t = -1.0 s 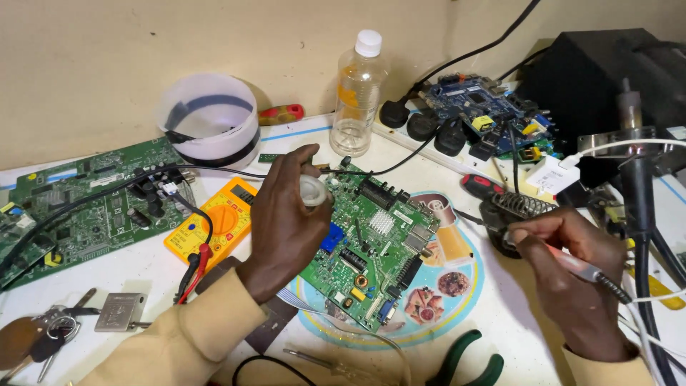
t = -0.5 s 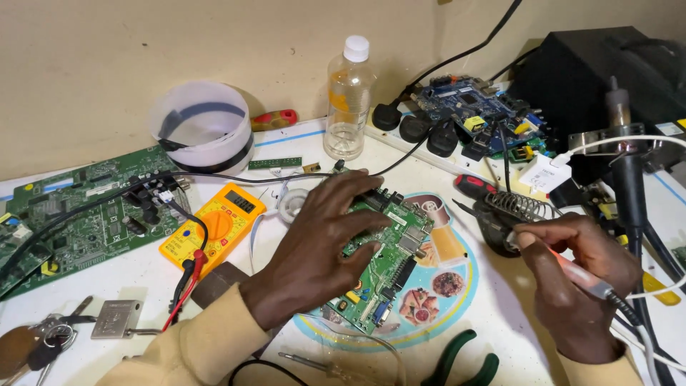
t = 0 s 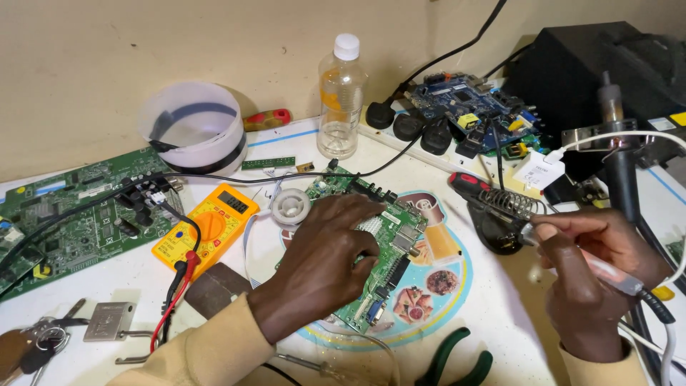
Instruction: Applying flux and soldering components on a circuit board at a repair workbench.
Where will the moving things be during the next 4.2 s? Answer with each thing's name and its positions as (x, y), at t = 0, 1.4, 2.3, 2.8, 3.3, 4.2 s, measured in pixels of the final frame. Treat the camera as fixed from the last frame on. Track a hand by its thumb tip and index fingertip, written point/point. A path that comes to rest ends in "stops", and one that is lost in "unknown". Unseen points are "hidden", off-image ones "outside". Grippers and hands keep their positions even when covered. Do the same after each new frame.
soldering iron with translucent orange handle: (577, 255) (572, 256) (517, 260) (530, 253) (524, 246) (520, 247)
left hand: (373, 259)/(374, 265) (385, 267)/(387, 267) (430, 289)/(435, 277) (321, 257)/(314, 254) (325, 258)/(300, 239) (315, 241)/(315, 226)
right hand: (550, 221)/(551, 221) (541, 222)/(545, 230) (489, 236)/(486, 232) (505, 226)/(507, 217) (504, 239)/(492, 220) (499, 216)/(495, 211)

